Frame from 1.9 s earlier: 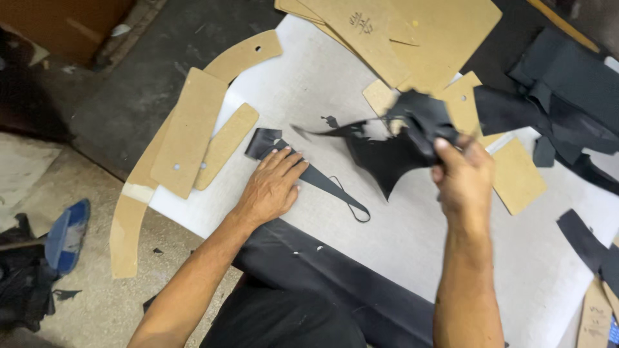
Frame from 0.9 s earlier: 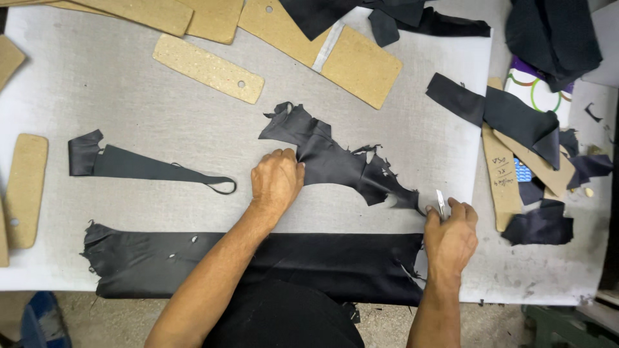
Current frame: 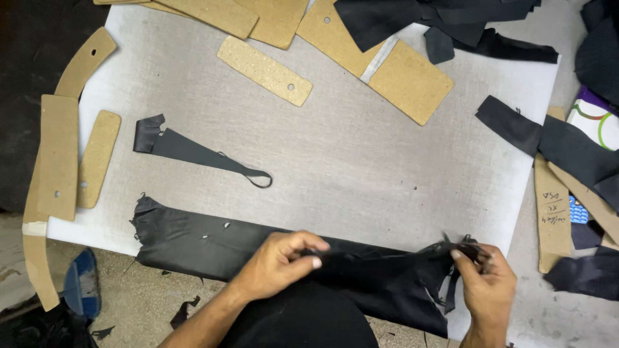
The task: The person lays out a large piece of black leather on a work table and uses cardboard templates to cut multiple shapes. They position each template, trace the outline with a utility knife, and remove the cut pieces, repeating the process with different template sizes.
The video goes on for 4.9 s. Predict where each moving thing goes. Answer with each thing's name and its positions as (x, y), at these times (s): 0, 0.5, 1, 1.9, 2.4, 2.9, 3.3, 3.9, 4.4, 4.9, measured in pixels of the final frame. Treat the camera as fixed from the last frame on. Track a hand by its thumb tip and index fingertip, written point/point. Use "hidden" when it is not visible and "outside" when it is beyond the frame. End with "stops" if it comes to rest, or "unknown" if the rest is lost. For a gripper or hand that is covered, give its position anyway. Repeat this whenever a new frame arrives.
ragged black leather scrap: (387, 271) (335, 194) (346, 193) (308, 197) (360, 187) stops
small narrow cardboard template with hole: (98, 159) (98, 159) (98, 159) (98, 159) (114, 155) (355, 197) stops
metal utility knife: (476, 257) (403, 190) (410, 196) (347, 233) (358, 241) (367, 258) (405, 257) (326, 179) (424, 207) (406, 212)
left hand: (314, 253)/(322, 240) (325, 211)/(323, 183) (359, 250)/(357, 197) (301, 173)/(295, 135) (120, 157)/(106, 145) (352, 221)/(357, 193) (359, 256)/(356, 207) (355, 252)/(343, 203) (360, 243)/(357, 201) (379, 230)/(394, 195)
right hand: (449, 245)/(456, 239) (399, 193)/(412, 200) (400, 198)/(411, 198) (347, 195)/(351, 192) (357, 234)/(362, 235) (359, 248)/(365, 249) (405, 265)/(407, 248) (337, 190)/(327, 174) (434, 215)/(429, 207) (404, 223)/(409, 219)

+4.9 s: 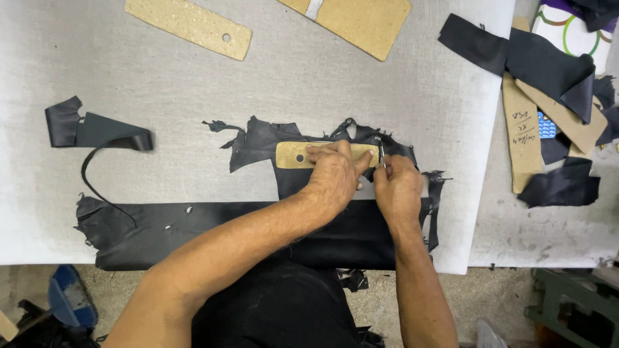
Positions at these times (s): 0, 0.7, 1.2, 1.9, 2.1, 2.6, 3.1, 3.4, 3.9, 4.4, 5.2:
ragged black leather scrap: (319, 140) (319, 140) (319, 140) (319, 140) (319, 140) (319, 140) (359, 139) (361, 143) (380, 156) (184, 244) hidden
tapered black leather strip with thin tail: (102, 130) (102, 130) (102, 130) (102, 130) (102, 130) (102, 130) (102, 130) (102, 130) (102, 130) (102, 130) (286, 164)
small narrow cardboard template with hole: (327, 156) (338, 159) (340, 163) (335, 161) (319, 157) (285, 131) (207, 113) stops
metal utility knife: (382, 159) (294, 169) (317, 179) (413, 174) (385, 193) (352, 169) (416, 211) (601, 221) (478, 128) (196, 182) (378, 124)
small rectangular black leather cutout: hidden hidden hidden hidden (345, 162) (329, 154) (372, 197) (534, 215) (585, 196) stops
left hand: (357, 182)/(367, 143) (349, 158)/(342, 153) (322, 160)/(356, 162) (313, 161)/(344, 155) (290, 171)/(300, 156) (272, 156)/(266, 137) (337, 196)/(332, 152) (331, 178)/(332, 155) (363, 190)/(357, 187) (191, 269)/(193, 269) (240, 180)/(248, 170)
right hand: (381, 170)/(386, 165) (285, 163)/(291, 162) (323, 187)/(317, 178) (422, 176)/(415, 170) (383, 190)/(388, 177) (351, 173)/(359, 165) (417, 207)/(415, 205) (567, 219)/(580, 222) (450, 127)/(454, 125) (192, 191)/(187, 178) (337, 125)/(352, 126)

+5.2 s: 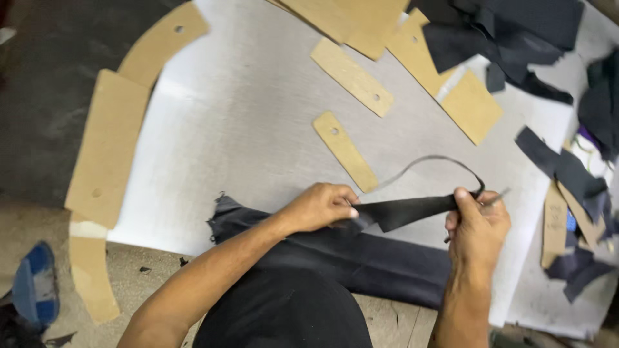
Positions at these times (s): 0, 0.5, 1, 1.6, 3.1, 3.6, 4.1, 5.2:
tapered black leather strip with thin tail: (401, 211) (392, 211) (371, 206) (386, 198) (374, 203) (332, 199) (338, 202) (368, 206)
small narrow cardboard template with hole: (345, 152) (345, 152) (327, 155) (343, 118) (277, 117) stops
metal utility knife: (491, 200) (450, 214) (501, 249) (425, 189) (350, 202) (368, 210) (425, 221) (431, 230)
left hand: (352, 213)/(354, 205) (343, 216)/(343, 200) (315, 157)/(322, 144) (335, 140)/(340, 130) (305, 202)/(307, 185) (307, 201)/(307, 187) (295, 201)/(296, 186) (370, 214)/(365, 204)
right hand: (453, 191)/(462, 194) (435, 206)/(438, 210) (486, 243)/(491, 241) (428, 197)/(430, 189) (335, 200)/(327, 189) (353, 209)/(342, 194) (408, 218)/(399, 206) (418, 226)/(426, 214)

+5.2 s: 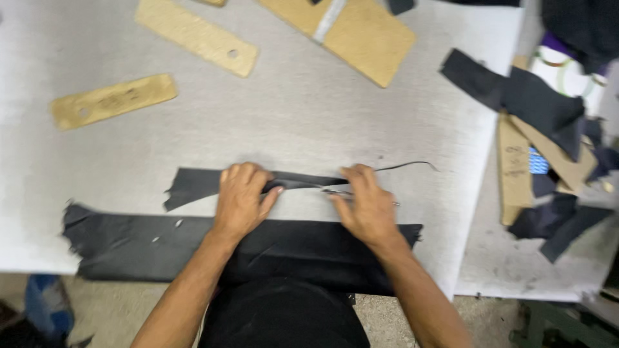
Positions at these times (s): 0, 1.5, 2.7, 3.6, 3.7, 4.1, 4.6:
tapered black leather strip with thin tail: (285, 180) (250, 157) hidden hidden hidden hidden hidden
large black leather piece: (251, 249) (251, 249) (261, 241) (299, 239) (266, 248) (233, 237) (248, 185)
metal utility knife: (353, 197) (268, 172) (407, 193) (458, 242) (451, 239) (464, 224) (432, 147)
left hand: (280, 190)/(270, 180) (243, 162)/(234, 152) (115, 237)/(108, 225) (91, 199)/(71, 194) (135, 229)/(114, 221) (68, 185)/(68, 183) (177, 165)/(134, 128)
right hand: (338, 195)/(344, 179) (268, 173)/(277, 162) (401, 193)/(411, 190) (429, 237)/(452, 236) (429, 239)/(447, 241) (446, 204)/(454, 212) (407, 144)/(420, 142)

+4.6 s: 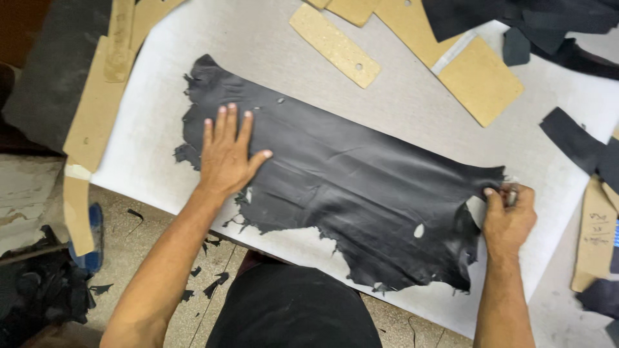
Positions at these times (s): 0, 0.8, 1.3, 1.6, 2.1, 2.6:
large black leather piece: (339, 184) (338, 177) (333, 175) (333, 178) (332, 177) (316, 172)
metal utility knife: (511, 195) (539, 180) (560, 190) stops
left hand: (273, 151)/(248, 110) (424, 237)/(435, 190) (344, 189)/(348, 150) (348, 194)/(355, 165) (264, 140)/(251, 95) (243, 127)/(226, 86)
right hand: (483, 187)/(497, 188) (520, 181)/(544, 180) (351, 195)/(365, 168) (423, 197)/(448, 181) (448, 196)/(491, 183) (474, 217)/(509, 201)

